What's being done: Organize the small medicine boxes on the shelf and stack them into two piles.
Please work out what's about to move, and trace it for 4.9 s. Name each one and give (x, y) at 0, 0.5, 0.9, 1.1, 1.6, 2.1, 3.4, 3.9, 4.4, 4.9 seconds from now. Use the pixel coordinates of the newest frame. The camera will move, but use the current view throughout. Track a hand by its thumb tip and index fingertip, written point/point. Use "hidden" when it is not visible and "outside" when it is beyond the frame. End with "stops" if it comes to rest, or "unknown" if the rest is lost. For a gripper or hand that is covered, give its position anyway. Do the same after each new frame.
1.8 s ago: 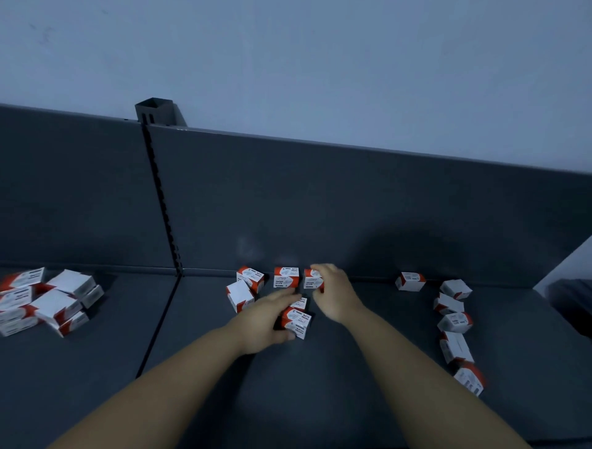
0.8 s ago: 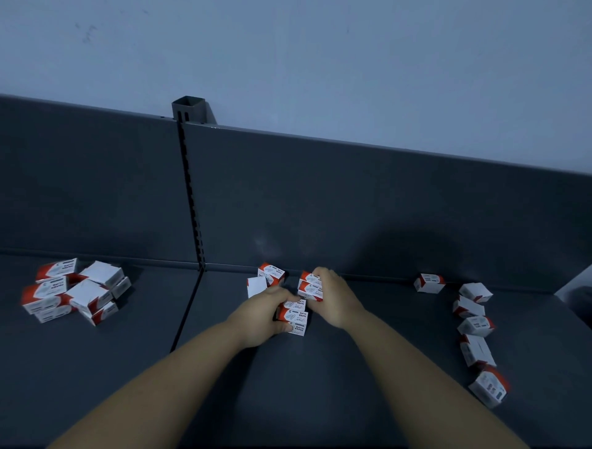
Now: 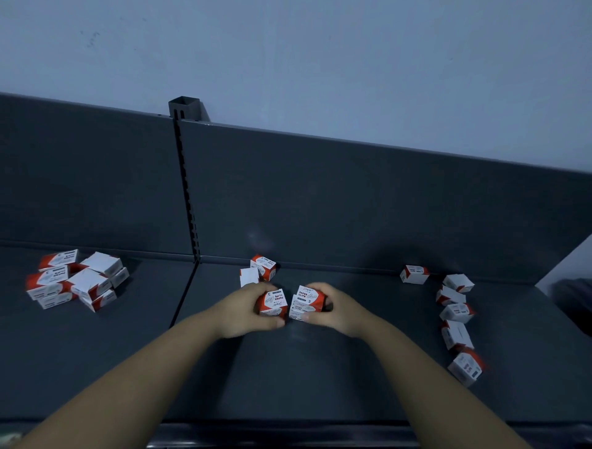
small red and white medicine box: (272, 301) (253, 303) (198, 298) (147, 309) (37, 327) (31, 311) (31, 296) (31, 296) hidden hidden
small red and white medicine box: (272, 312) (252, 317) (198, 313) (149, 326) (44, 346) (42, 326) (39, 311) (39, 311) hidden hidden
small red and white medicine box: (309, 297) (289, 302) (239, 300) (191, 309) (82, 328) (72, 310) hidden (78, 300) (78, 300) hidden
small red and white medicine box: (302, 311) (281, 317) (230, 317) (183, 327) (76, 347) (71, 324) hidden (81, 315) (81, 315) hidden
left hand: (280, 319)/(281, 294) (253, 320)/(258, 282) (197, 317)/(209, 279) (142, 329)/(163, 288) (25, 348)/(61, 304) (21, 328)/(38, 285) (105, 298)/(110, 250) (235, 314)/(238, 268) (301, 323)/(300, 278) (345, 311)/(350, 272)
right hand: (304, 318)/(304, 293) (287, 328)/(282, 301) (234, 329)/(233, 300) (186, 340)/(185, 307) (63, 359)/(80, 320) (50, 330)/(94, 286) (140, 316)/(163, 275) (256, 331)/(270, 291) (321, 336)/(330, 296) (383, 324)/(397, 291)

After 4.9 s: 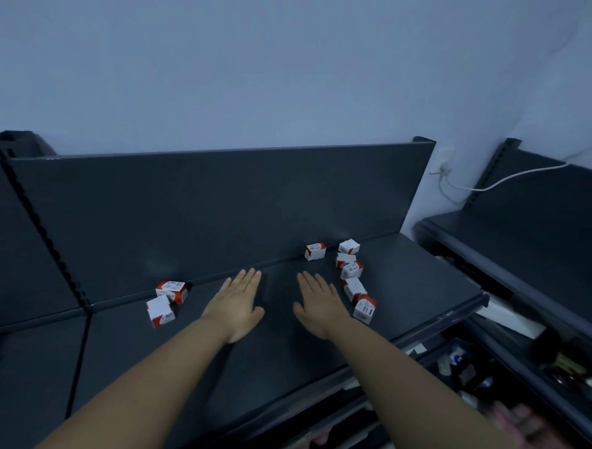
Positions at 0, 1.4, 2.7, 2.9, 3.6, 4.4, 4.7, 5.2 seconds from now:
small red and white medicine box: (355, 290) hidden (301, 290) (300, 294) (318, 278) (321, 284) (311, 286) (301, 289)
small red and white medicine box: (364, 309) (364, 309) (364, 309) (364, 309) (364, 309) (329, 291) (323, 292) (314, 295)
small red and white medicine box: (346, 260) (346, 260) (346, 260) (346, 260) (346, 260) (346, 260) (346, 263) (336, 272)
small red and white medicine box: (352, 270) (352, 270) (344, 272) (343, 272) (341, 275) (335, 282) stops
left hand: (260, 302)/(256, 266) (306, 280)/(300, 254) (301, 302)/(305, 287) (305, 296)/(304, 292) (330, 283)/(315, 262) (333, 294)/(318, 270) (321, 293)/(307, 270) (314, 299)/(297, 274)
right hand: (295, 301)/(300, 270) (302, 297)/(295, 270) (341, 275)/(337, 266) (341, 277)/(337, 267) (342, 281)/(336, 266) (345, 274)/(337, 275) (349, 267)/(344, 256) (339, 288)/(333, 264)

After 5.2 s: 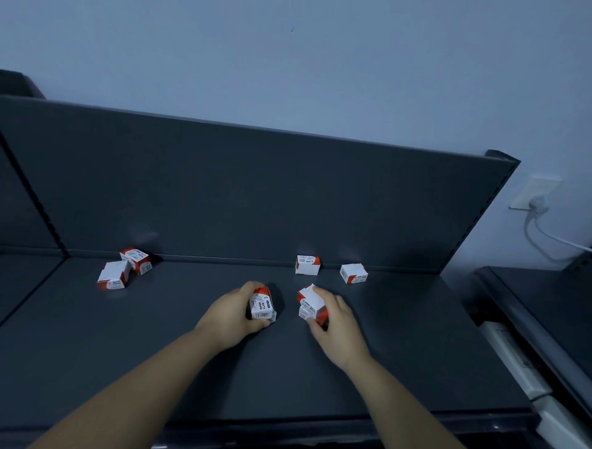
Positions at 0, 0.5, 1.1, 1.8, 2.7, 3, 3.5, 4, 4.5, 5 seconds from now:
small red and white medicine box: (261, 304) (168, 299) outside outside outside outside outside stops
small red and white medicine box: (268, 317) (174, 314) outside outside outside outside outside stops
small red and white medicine box: (312, 297) (211, 290) (45, 297) outside outside outside outside stops
small red and white medicine box: (312, 313) (220, 306) (69, 313) outside outside outside outside stops
left hand: (269, 321)/(264, 285) (179, 317)/(174, 282) (7, 329)/(16, 285) outside outside outside outside outside outside/(19, 263) (114, 309)/(123, 270)
right hand: (310, 319)/(314, 287) (213, 312)/(218, 277) (50, 321)/(65, 282) outside outside outside outside outside (59, 318)/(99, 278) (177, 324)/(195, 285)

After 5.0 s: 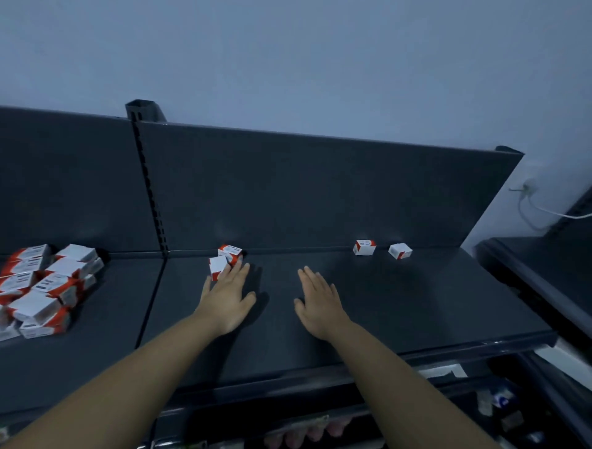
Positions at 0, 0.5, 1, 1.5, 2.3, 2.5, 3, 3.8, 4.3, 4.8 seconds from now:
small red and white medicine box: (364, 247) (364, 247) (364, 247) (367, 247) (371, 255) (370, 259) (352, 261) (271, 279) stops
small red and white medicine box: (400, 251) (400, 251) (400, 251) (398, 250) (389, 243) (368, 250) (350, 252) (272, 269) stops
left hand: (252, 290)/(245, 260) (303, 273)/(299, 246) (343, 259)/(335, 236) (367, 263)/(365, 238) (363, 269)/(353, 242) (358, 269)/(348, 242) (312, 269)/(306, 243) (223, 284)/(224, 250) (215, 288)/(222, 264) (215, 268)/(225, 242)
right hand: (298, 297)/(301, 267) (341, 291)/(342, 262) (385, 274)/(387, 250) (398, 263)/(396, 243) (395, 247)/(392, 233) (375, 253)/(369, 239) (356, 262)/(351, 244) (274, 279)/(275, 258) (276, 284)/(281, 257) (276, 283)/(280, 256)

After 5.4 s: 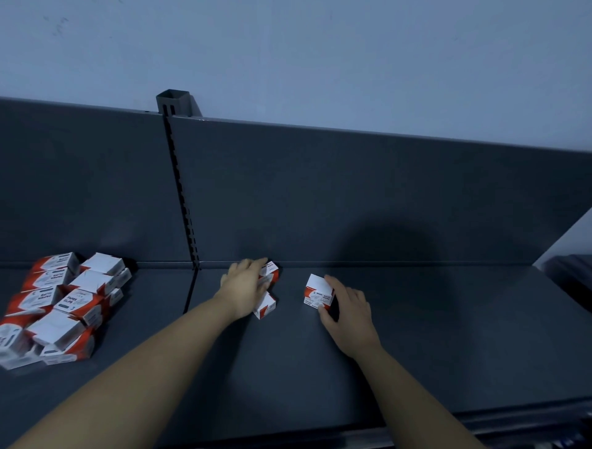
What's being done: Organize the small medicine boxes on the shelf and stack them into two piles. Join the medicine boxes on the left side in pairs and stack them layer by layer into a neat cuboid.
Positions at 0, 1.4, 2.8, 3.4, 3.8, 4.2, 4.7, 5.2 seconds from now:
small red and white medicine box: (316, 300) (315, 300) (209, 351) (41, 386) (22, 408) (36, 389) (22, 393) hidden
small red and white medicine box: (319, 288) (318, 287) (210, 328) (56, 359) (36, 381) (48, 364) (35, 366) hidden
small red and white medicine box: (265, 305) (270, 316) (168, 345) (15, 392) (6, 393) (13, 388) outside hidden
small red and white medicine box: (268, 273) (265, 302) (152, 335) outside outside outside outside hidden
left hand: (267, 276)/(266, 262) (262, 320)/(270, 287) (156, 358)/(144, 318) outside outside outside/(0, 342) outside outside
right hand: (322, 305)/(328, 274) (321, 306)/(327, 283) (220, 354)/(219, 319) (58, 394)/(70, 348) (36, 406)/(48, 361) (61, 379)/(59, 340) (48, 390)/(45, 339) outside

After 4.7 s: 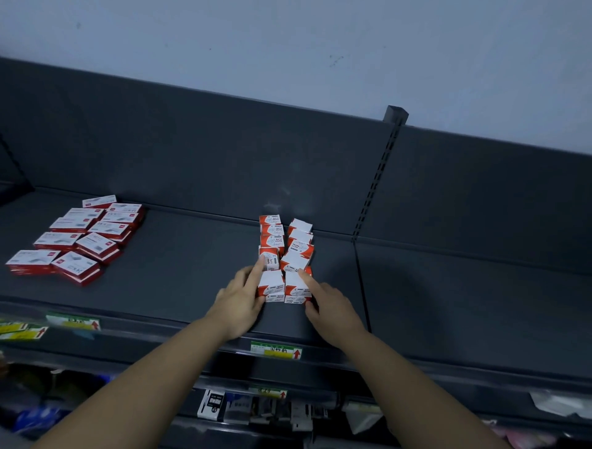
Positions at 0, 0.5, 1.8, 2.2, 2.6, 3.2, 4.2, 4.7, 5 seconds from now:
flat white box with red sides: (76, 266) (76, 266) (68, 259) (79, 260) (89, 253) (101, 255) (98, 251) (85, 253) (82, 254)
flat white box with red sides: (33, 258) (33, 258) (31, 257) (33, 258) (43, 248) (38, 246) (24, 241) (18, 241) (20, 244)
left hand: (265, 295)/(259, 252) (217, 271)/(212, 234) (30, 246)/(43, 215) (43, 275)/(58, 230) (52, 262)/(69, 226) (38, 251)/(41, 234) (26, 252)/(26, 233) (19, 249)/(27, 232) (19, 248)/(32, 234)
right hand: (306, 299)/(302, 268) (256, 269)/(263, 238) (56, 256)/(82, 230) (61, 265)/(81, 235) (71, 262)/(87, 235) (84, 256)/(117, 247) (87, 259)/(100, 248) (71, 258)/(91, 246) (68, 260)/(88, 246)

